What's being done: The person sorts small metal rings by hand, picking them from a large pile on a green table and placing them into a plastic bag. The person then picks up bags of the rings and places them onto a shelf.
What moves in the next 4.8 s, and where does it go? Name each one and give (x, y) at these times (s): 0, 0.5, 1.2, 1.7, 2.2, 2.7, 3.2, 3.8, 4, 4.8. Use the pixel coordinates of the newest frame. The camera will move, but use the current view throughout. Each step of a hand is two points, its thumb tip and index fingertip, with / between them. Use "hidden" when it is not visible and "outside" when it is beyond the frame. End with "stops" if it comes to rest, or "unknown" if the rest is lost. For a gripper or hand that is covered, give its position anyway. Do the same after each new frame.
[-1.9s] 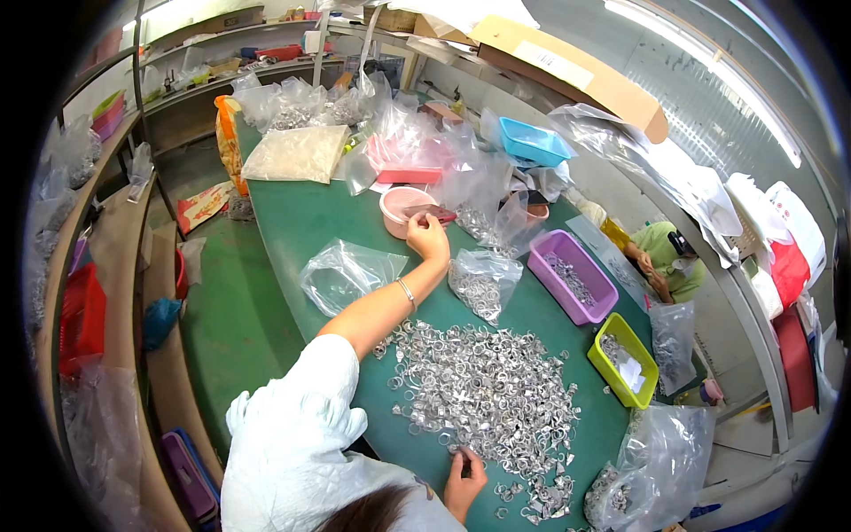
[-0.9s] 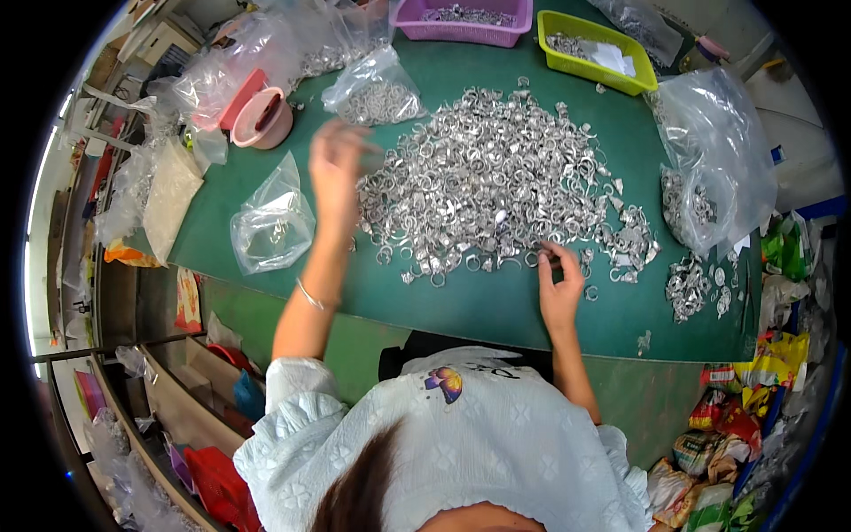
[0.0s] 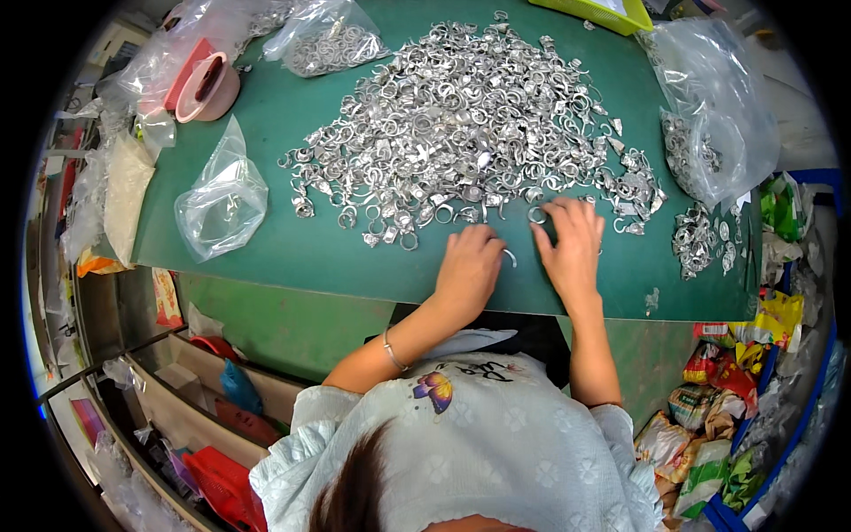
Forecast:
curved metal strip: (511, 255) (484, 242) stops
small bunch of silver rings: hidden hidden hidden hidden hidden hidden hidden (616, 222) (623, 227) (554, 210)
left hand: (499, 259)/(504, 243) (471, 257)/(476, 236) (474, 258)/(478, 242) (473, 254)/(478, 240) (543, 251)/(556, 226) (557, 271)/(571, 239) (540, 253)/(547, 238) (531, 263)/(540, 239) (527, 261)/(531, 238) (504, 256)/(512, 236)
right hand: (539, 227)/(547, 206) (586, 222)/(599, 201) (636, 259)/(651, 249) (564, 248)/(572, 231) (612, 247)/(623, 234) (581, 259)/(585, 241) (610, 221)/(620, 202) (607, 226)/(616, 211) (609, 230)/(621, 211) (536, 213)/(549, 193)

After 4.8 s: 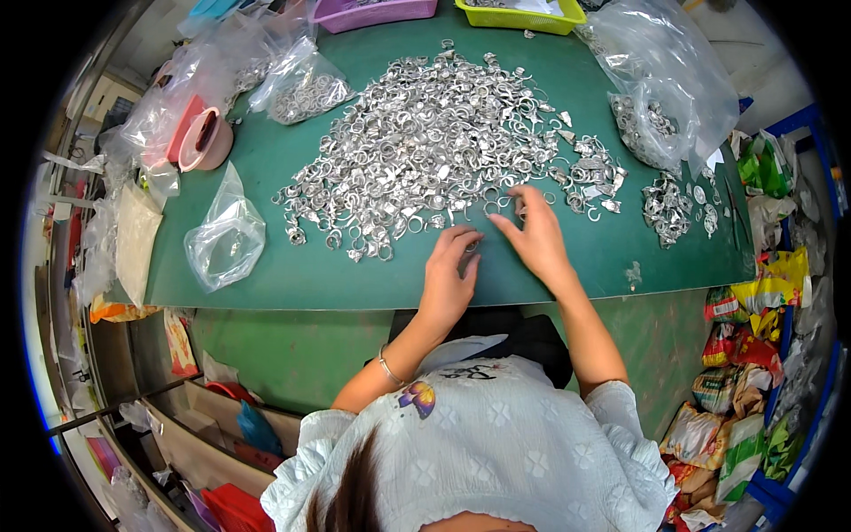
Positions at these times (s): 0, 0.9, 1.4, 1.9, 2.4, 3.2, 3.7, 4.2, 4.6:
small bunch of silver rings: (519, 207) (527, 190) (541, 215) (692, 131) hidden hidden hidden hidden hidden
left hand: (478, 257)/(481, 237) (453, 256)/(453, 238) (460, 258)/(459, 239) (477, 251)/(479, 233) (481, 264)/(491, 240) (485, 260)/(496, 238) (480, 260)/(490, 234) (479, 246)/(491, 216) (458, 157)/(470, 131)
right hand: (502, 214)/(511, 193) (505, 189)/(506, 180) (555, 185)/(534, 197) (678, 117)/(681, 114) (501, 187)/(498, 143) (497, 191)/(494, 155) (539, 188)/(541, 169) (534, 138)/(526, 130) (484, 146)/(503, 135)

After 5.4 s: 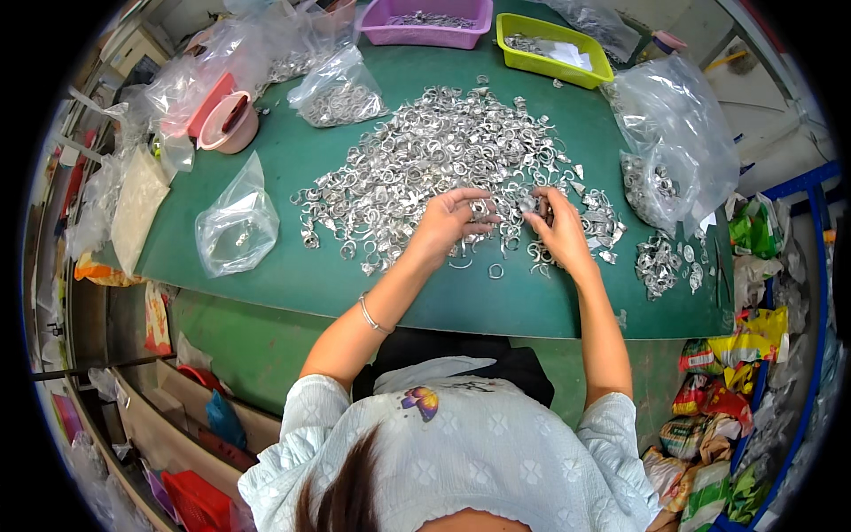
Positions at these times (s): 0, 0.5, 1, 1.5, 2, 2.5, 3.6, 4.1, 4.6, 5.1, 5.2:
left hand: (472, 209)/(486, 194) (516, 255)/(531, 234) (540, 257)/(555, 227) (511, 255)/(523, 232) (490, 269)/(500, 251) (491, 281)/(500, 262) (508, 306)/(518, 290) (508, 308)/(518, 291) (520, 303)/(529, 281) stops
right hand: (524, 217)/(534, 198) (518, 273)/(523, 248) (652, 260)/(658, 255) (601, 239)/(603, 231) (593, 256)/(588, 245) (574, 249)/(579, 237) (558, 246)/(563, 239) (586, 237)/(591, 230) (585, 249)/(589, 240) (588, 248)/(595, 242) (580, 256)/(583, 247)

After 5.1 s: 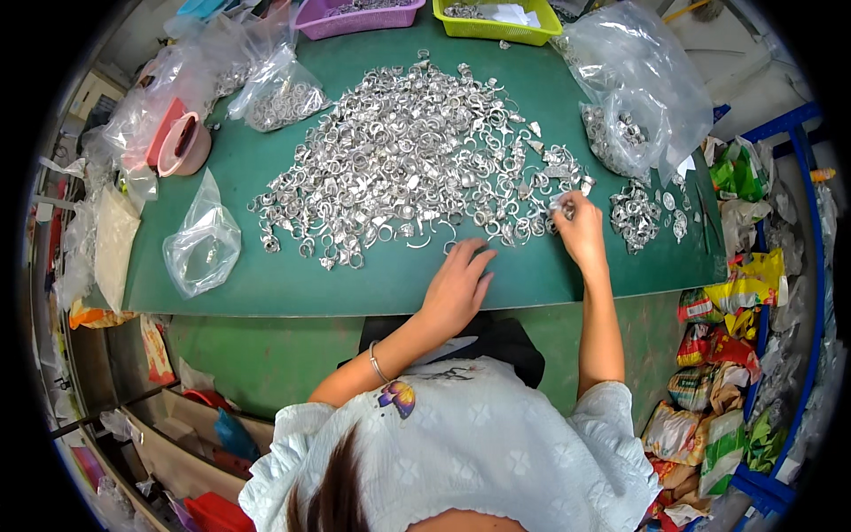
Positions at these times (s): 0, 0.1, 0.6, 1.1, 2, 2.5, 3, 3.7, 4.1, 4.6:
handful of silver rings: hidden hidden (488, 278) (485, 268) (484, 290) (499, 267) (512, 264) (506, 259) (506, 256) (504, 252)
left hand: (488, 277)/(493, 253) (489, 278)/(493, 252) (486, 257)/(505, 259) (482, 250)/(510, 247) (497, 267)/(508, 277) (517, 253)/(528, 242) (531, 254)/(548, 248) (529, 245)/(546, 239) (528, 241)/(546, 237) (527, 237)/(544, 234)
right hand: (556, 209)/(563, 202) (547, 218)/(550, 208) (532, 241)/(528, 229) (521, 245)/(518, 232) (545, 214)/(558, 195) (543, 190)/(543, 169) (543, 188)/(538, 173) (562, 152)/(543, 145) (528, 153)/(529, 145) (524, 149)/(534, 144)

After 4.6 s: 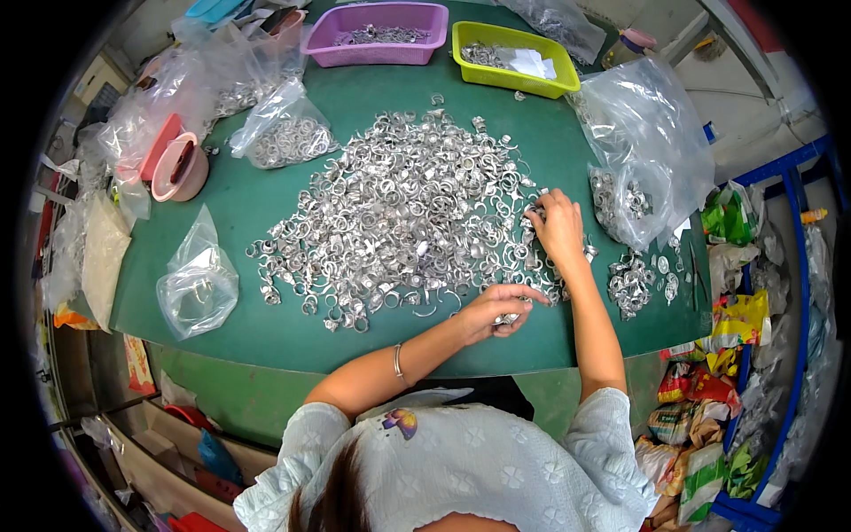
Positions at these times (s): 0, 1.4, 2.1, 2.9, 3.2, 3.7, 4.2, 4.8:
handful of silver rings: (505, 319) (488, 280) (491, 280) (498, 294) (499, 292) stops
left hand: (529, 307)/(545, 303) (481, 243)/(508, 237) (493, 250)/(517, 249) (509, 264)/(524, 265) stops
right hand: (531, 211)/(540, 206) (502, 226)/(507, 211) (500, 185)/(505, 183) (499, 223)/(504, 213) (523, 211)/(524, 209) (524, 225)/(529, 211) (514, 214)/(513, 198) (469, 186)/(467, 165)

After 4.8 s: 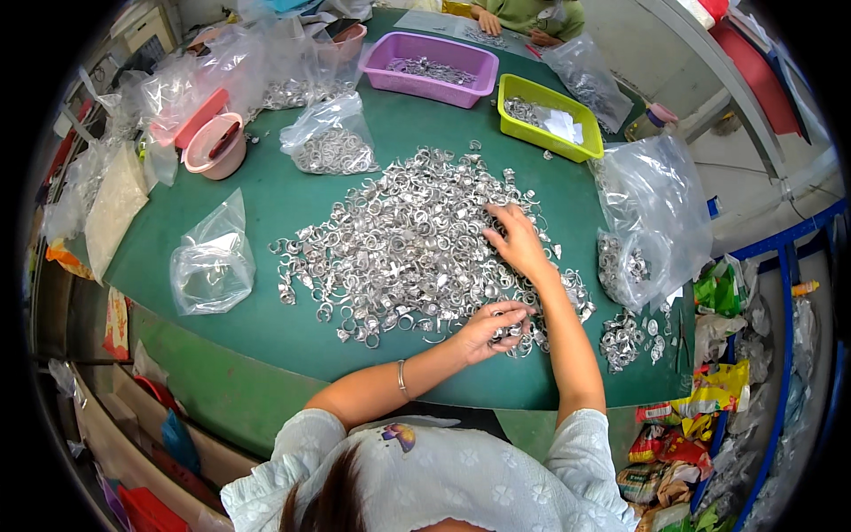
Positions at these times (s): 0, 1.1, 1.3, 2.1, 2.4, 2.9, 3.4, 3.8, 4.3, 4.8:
handful of silver rings: (508, 331) (507, 336) (509, 336) (509, 336) (509, 335) (508, 336) (511, 345) (512, 351) (517, 351) (520, 351)
left hand: (520, 312)/(531, 311) (524, 315)/(538, 313) (523, 314)/(540, 313) (523, 314)/(541, 312) (522, 313)/(542, 312) (524, 315)/(541, 313) (527, 324)/(547, 323) (528, 329)/(550, 330) (533, 328)/(549, 334) (537, 327)/(549, 331)
right hand: (490, 231)/(492, 212) (527, 243)/(536, 231) (503, 204)/(510, 191) (501, 190)/(501, 194) (538, 195)/(525, 204) (517, 167)/(507, 175) (477, 174)/(475, 162) (486, 187)/(484, 180) (436, 206)/(436, 200) (428, 195)/(428, 189)

